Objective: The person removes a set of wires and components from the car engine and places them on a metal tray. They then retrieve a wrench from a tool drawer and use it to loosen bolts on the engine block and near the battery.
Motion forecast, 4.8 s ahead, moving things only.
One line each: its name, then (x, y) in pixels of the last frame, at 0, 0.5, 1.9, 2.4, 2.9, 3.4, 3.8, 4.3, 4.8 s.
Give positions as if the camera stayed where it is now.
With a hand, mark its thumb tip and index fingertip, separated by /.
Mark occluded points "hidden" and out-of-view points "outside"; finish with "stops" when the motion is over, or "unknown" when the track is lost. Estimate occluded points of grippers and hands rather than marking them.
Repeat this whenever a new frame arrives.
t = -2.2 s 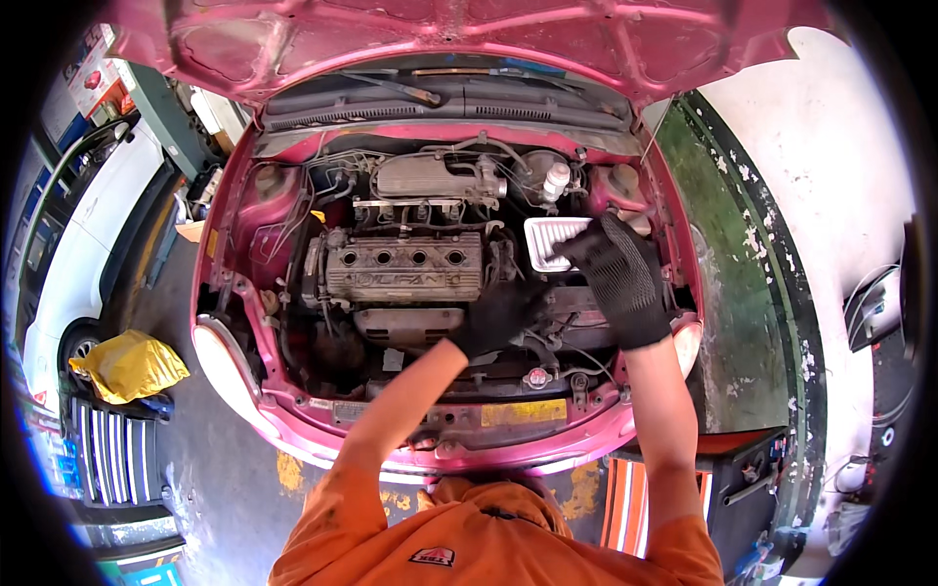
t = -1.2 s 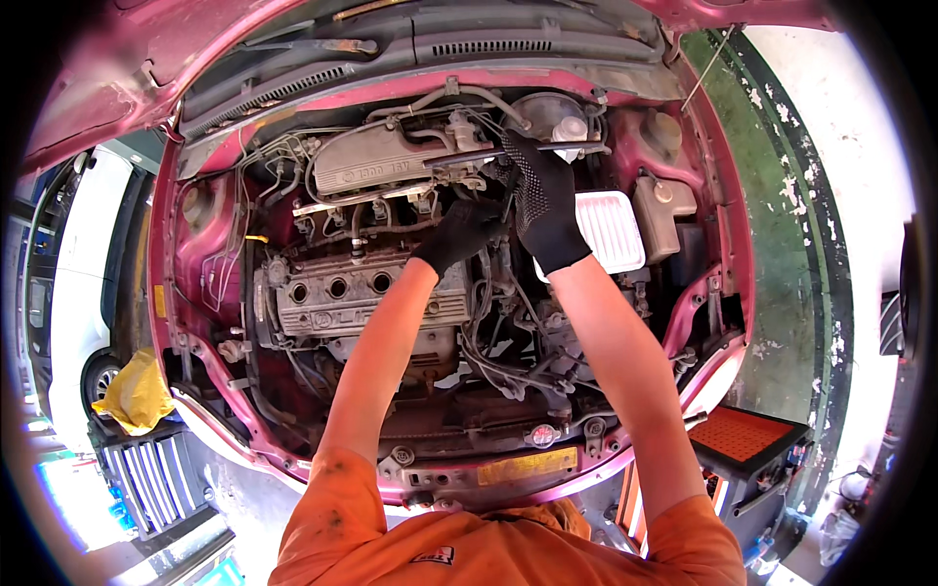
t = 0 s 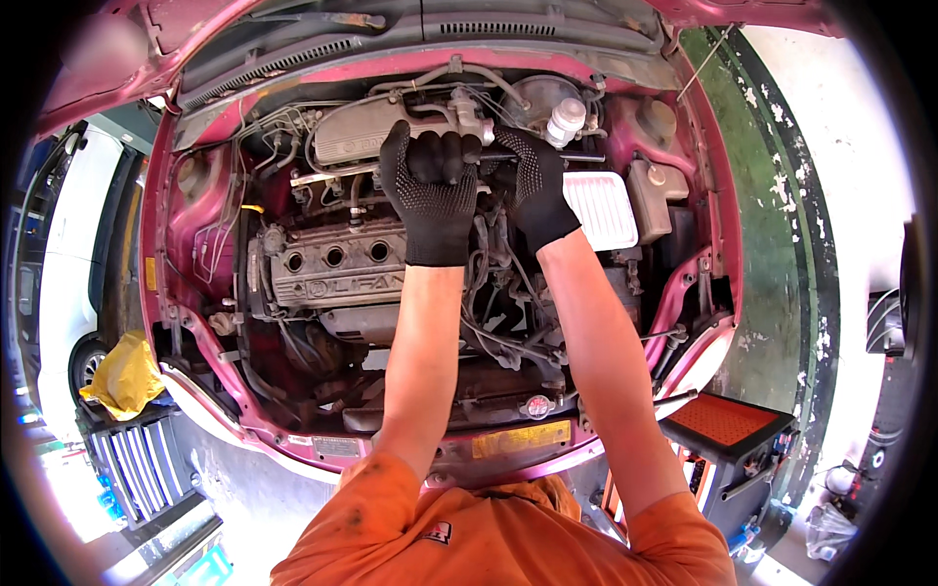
black T-handle socket wrench: (490, 158) (495, 156) (514, 176) (527, 155) (531, 145) (505, 163) (485, 158) (486, 195) (484, 224)
left hand: (397, 132)/(416, 183) (393, 159)/(418, 197) (516, 182)/(520, 157) (522, 206)/(523, 171) (516, 181)/(525, 168) (514, 177)/(522, 157) (526, 132)/(514, 156) (521, 173)/(520, 196) (511, 215)/(513, 215)
right hand: (497, 141)/(489, 126) (489, 138)/(480, 137) (510, 153)/(522, 139) (541, 145)/(561, 137) (533, 170)/(569, 168) (525, 189)/(538, 153) (528, 258)/(530, 239) (514, 282)/(515, 277) (559, 224)/(558, 194)

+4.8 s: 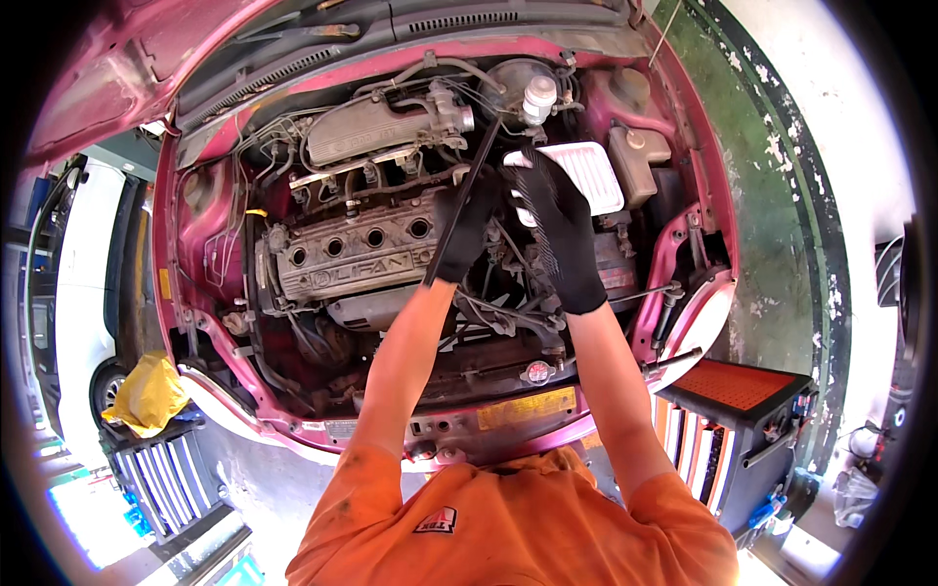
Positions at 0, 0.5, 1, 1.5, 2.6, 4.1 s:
black T-handle socket wrench: (465, 198) (474, 137) (503, 139) (507, 136) (485, 161) hidden
left hand: (488, 186)/(491, 187) (467, 104)/(485, 98) (534, 98)/(534, 98) (502, 87)/(518, 97) (512, 173)/(509, 153) (487, 202)/(490, 176)
right hand: (522, 180)/(524, 158) (454, 168)/(488, 121) (471, 157)/(458, 147) (476, 180)/(470, 178) (510, 171)/(553, 176) (471, 229)/(489, 202)

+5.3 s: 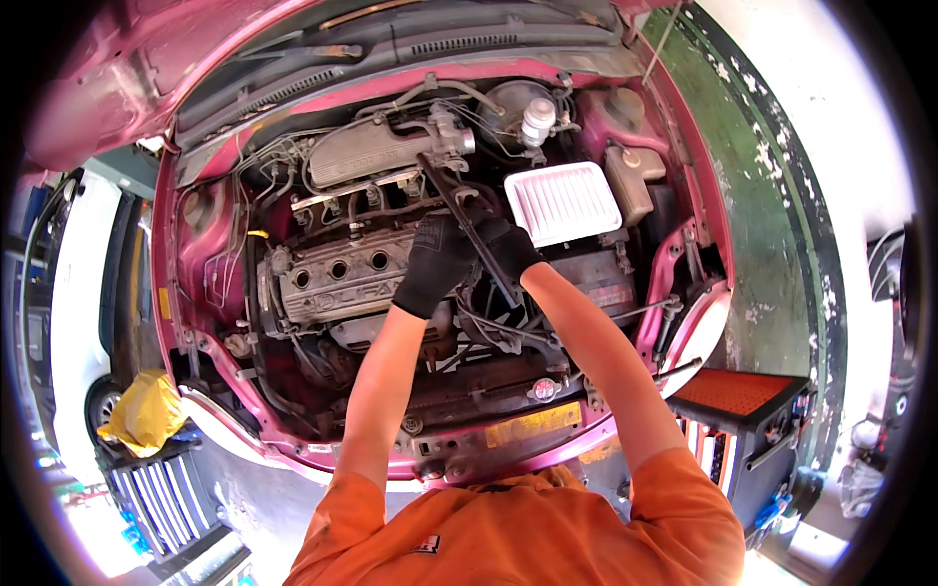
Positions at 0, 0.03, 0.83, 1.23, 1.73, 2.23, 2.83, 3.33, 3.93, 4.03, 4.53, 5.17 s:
black T-handle socket wrench: (469, 229) (466, 228) (431, 209) (315, 302) (318, 398) (354, 437) stops
left hand: (487, 237)/(499, 226) (487, 235)/(499, 222) (466, 194)/(476, 193) (287, 281)/(318, 277) (259, 405)/(295, 399) (307, 438)/(329, 435) (322, 447)/(351, 448) (311, 437)/(325, 409) (312, 438)/(325, 414) (311, 436)/(328, 423) (317, 433)/(331, 417) (314, 437)/(337, 439)
right hand: (476, 243)/(478, 237) (477, 244)/(480, 239) (488, 254)/(480, 219) (486, 252)/(477, 214) (500, 230)/(496, 223) (479, 227)/(490, 226) (546, 213)/(545, 205) (479, 226)/(477, 211) (479, 227)/(481, 218) (486, 224)/(490, 215) (508, 171)/(496, 171) (477, 212)/(497, 206)

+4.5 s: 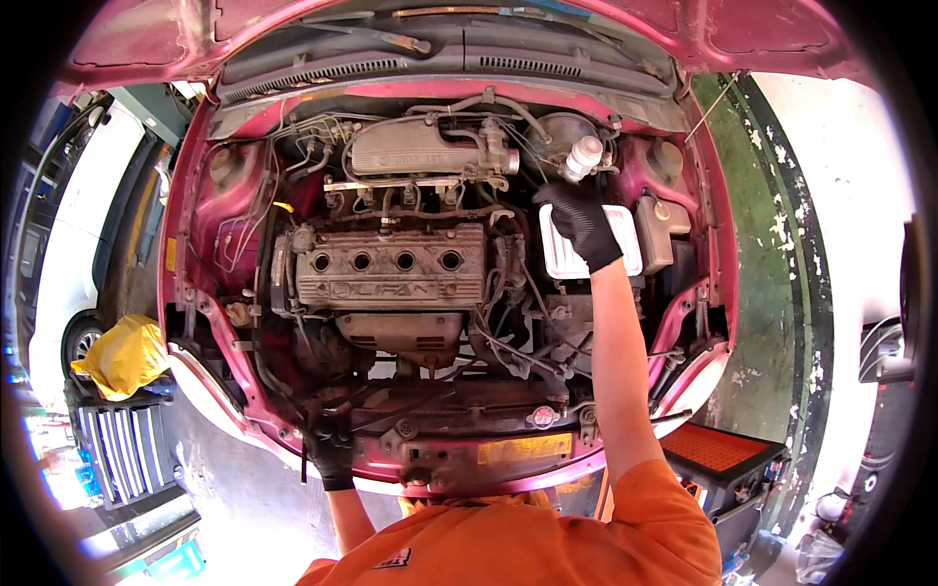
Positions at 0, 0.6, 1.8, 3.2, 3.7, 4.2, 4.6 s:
black T-handle socket wrench: (349, 420) (351, 428) (333, 405) (413, 226) stops
left hand: (306, 419)/(322, 406) (302, 422)/(325, 429) (304, 390)/(316, 376) (404, 232)/(415, 220) (526, 276)/(508, 239) (523, 278)/(499, 242) (521, 280)/(498, 246)
right hand: (552, 202)/(540, 199) (509, 233)/(527, 232) (524, 250)/(507, 240) (519, 253)/(509, 251) (500, 240)/(485, 223) (486, 226)/(477, 218) (484, 231)/(471, 227)

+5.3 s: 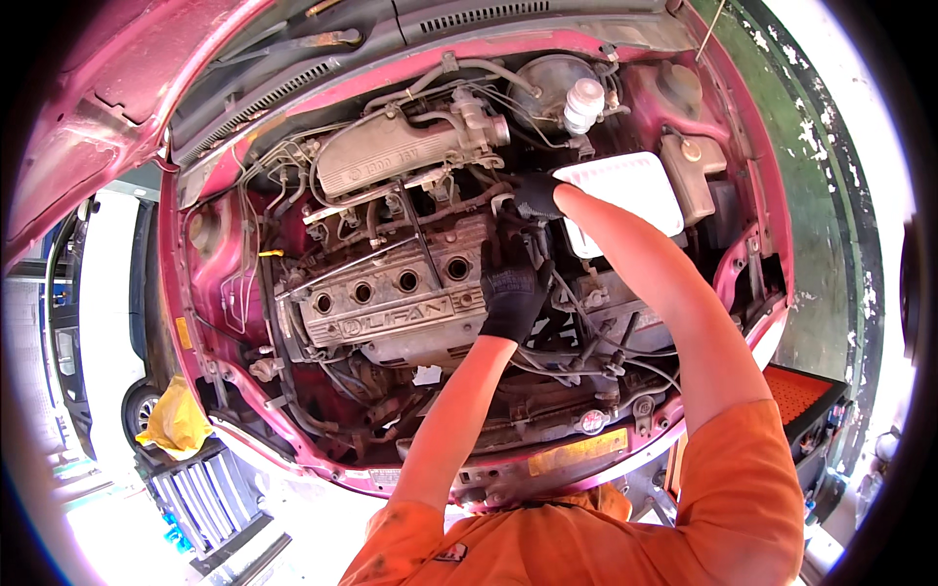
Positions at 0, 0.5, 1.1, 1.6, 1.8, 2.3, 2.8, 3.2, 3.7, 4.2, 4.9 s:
ignition coil pack with spark plug wires: (542, 271) (534, 278) (588, 331) (818, 541) (833, 514) (796, 554) (765, 379) (751, 528) outside outside outside
left hand: (547, 261)/(520, 227) (528, 283)/(516, 237) (586, 349)/(586, 295) unknown
right hand: (514, 205)/(511, 204) (534, 234)/(546, 228) (585, 405)/(593, 362) (728, 525)/(757, 511) (810, 506)/(818, 494) (787, 525)/(791, 512) (788, 451)/(789, 436) (763, 567)/(776, 542) outside outside outside

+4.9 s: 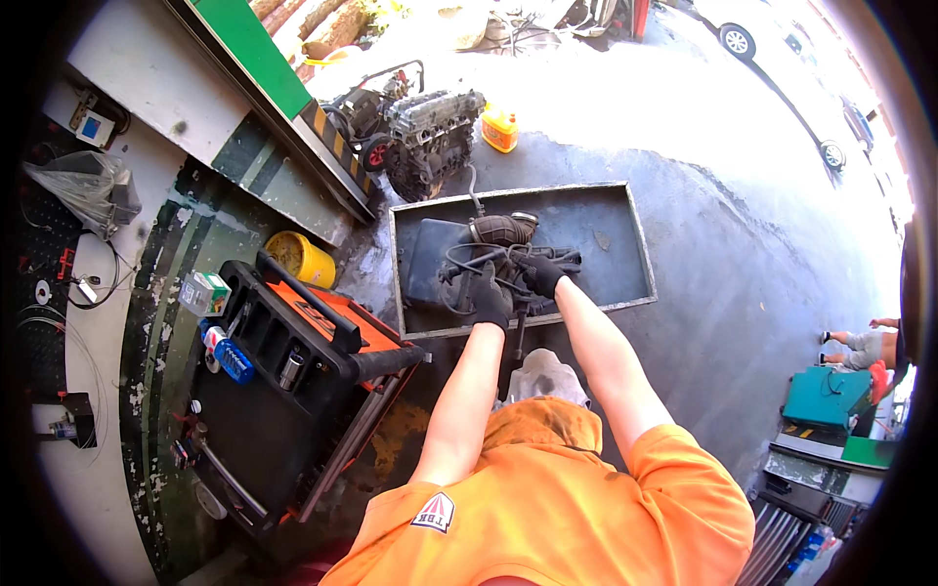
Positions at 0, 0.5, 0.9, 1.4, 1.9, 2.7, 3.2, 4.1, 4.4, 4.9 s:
left hand: (490, 264)/(492, 255) (471, 292)/(466, 293) (466, 439)/(468, 439) (489, 572)/(491, 560) outside outside outside outside stops
right hand: (516, 259)/(512, 262) (499, 319)/(493, 310) (486, 324)/(486, 325) (448, 523)/(446, 523) outside outside outside outside outside outside

